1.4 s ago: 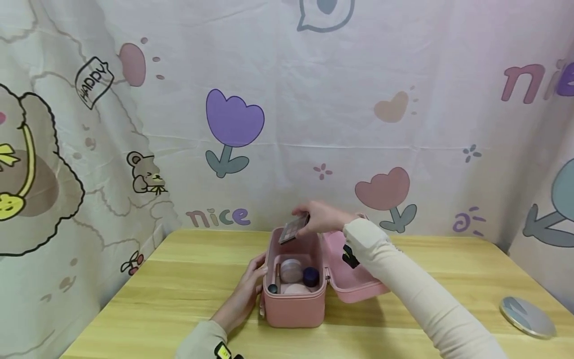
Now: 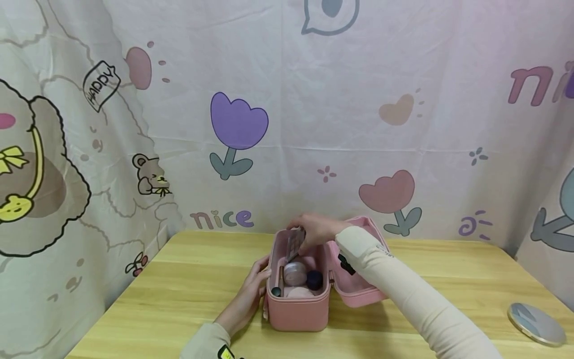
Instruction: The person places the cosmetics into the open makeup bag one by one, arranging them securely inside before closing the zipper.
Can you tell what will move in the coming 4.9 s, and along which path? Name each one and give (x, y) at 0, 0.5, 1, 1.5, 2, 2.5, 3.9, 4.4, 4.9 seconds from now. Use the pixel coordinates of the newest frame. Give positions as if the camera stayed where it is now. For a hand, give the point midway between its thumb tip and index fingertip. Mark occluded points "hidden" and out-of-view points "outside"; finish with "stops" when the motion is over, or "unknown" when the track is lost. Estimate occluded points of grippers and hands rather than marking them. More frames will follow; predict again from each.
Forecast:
eyeshadow palette: (294, 244) (301, 261) stops
round silver compact mirror: (537, 324) (537, 324) (537, 324) (537, 324) (537, 324) (537, 324) hidden hidden (529, 311)
right hand: (287, 244) (293, 243) (295, 243) (310, 224) (352, 224) (440, 259) unknown

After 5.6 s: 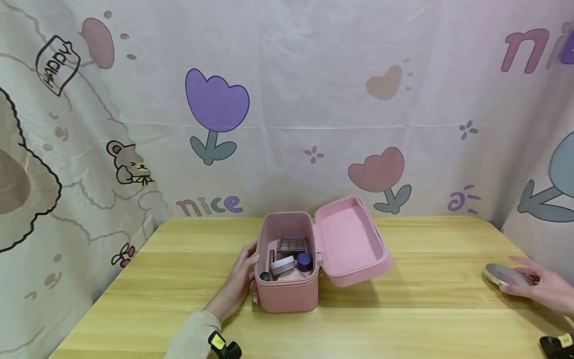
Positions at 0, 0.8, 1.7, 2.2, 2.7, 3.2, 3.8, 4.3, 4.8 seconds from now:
round silver compact mirror: (507, 276) (490, 254) (468, 247) (456, 243) (442, 242) (433, 240) (413, 231) (406, 229) (394, 228)
right hand: (507, 271) (491, 252) (465, 246) (453, 242) (441, 240) (429, 238) (407, 228) (400, 227) (388, 224)

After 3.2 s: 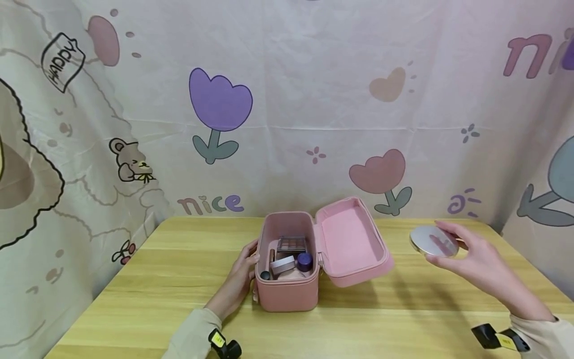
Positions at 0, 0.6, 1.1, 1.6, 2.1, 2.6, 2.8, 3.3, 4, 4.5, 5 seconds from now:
round silver compact mirror: (434, 241) (412, 229) (405, 226) (396, 223) (383, 216) (370, 209) (367, 206) (350, 201) (322, 197) (298, 217) (289, 223)
right hand: (429, 240) (408, 230) (400, 228) (389, 225) (377, 219) (364, 211) (362, 209) (344, 202) (316, 197) (290, 216) (283, 225)

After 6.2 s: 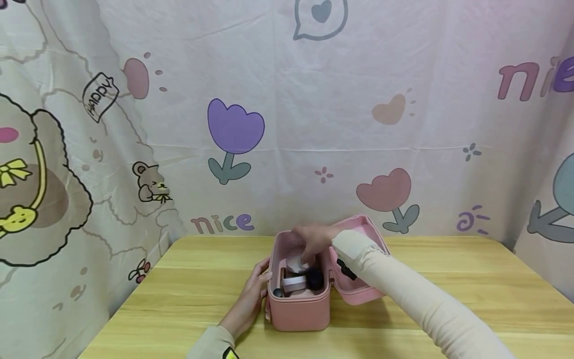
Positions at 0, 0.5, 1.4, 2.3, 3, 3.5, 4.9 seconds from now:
right hand: (291, 251) (290, 239) (327, 220) (382, 256) (378, 250) (359, 247) (328, 248)

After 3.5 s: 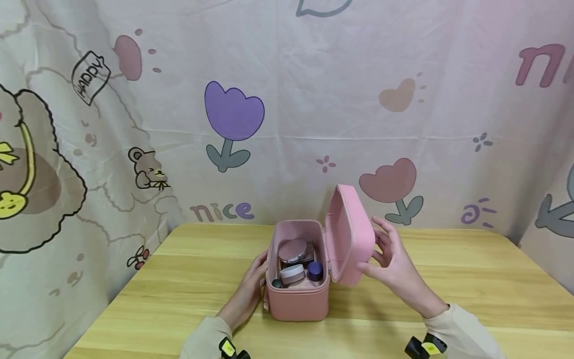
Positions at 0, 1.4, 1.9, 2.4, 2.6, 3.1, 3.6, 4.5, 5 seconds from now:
pink makeup bag: (299, 281) (301, 280) (301, 275) (300, 271) (299, 270) (302, 267) (321, 256) (342, 252) (341, 252)
left hand: (265, 256) (267, 259) (267, 259) (266, 261) (265, 260) (265, 251) (286, 234) (312, 238) (316, 245)
right hand: (361, 241) (329, 243) (313, 246) (292, 262) (286, 264) (322, 240) (340, 252) (342, 285) (323, 295)

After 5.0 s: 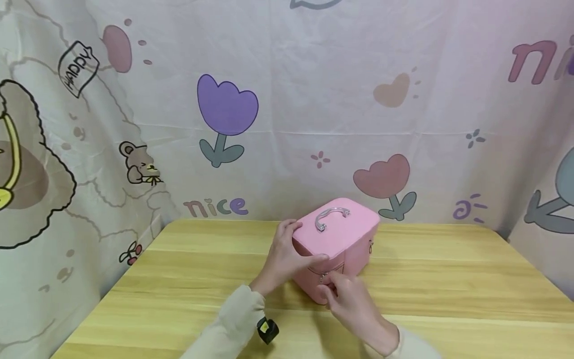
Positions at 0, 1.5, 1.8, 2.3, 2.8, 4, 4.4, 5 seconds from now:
pink makeup bag: (335, 247) (321, 251) (319, 248) (318, 252) (321, 253) (330, 257) (329, 261) (328, 261)
left hand: (309, 241) (322, 275) (325, 272) (283, 242) (288, 248) (286, 253) (284, 263) (290, 269)
right hand: (315, 290) (340, 300) (345, 299) (355, 293) (346, 293) (367, 288) (357, 291) (345, 297)

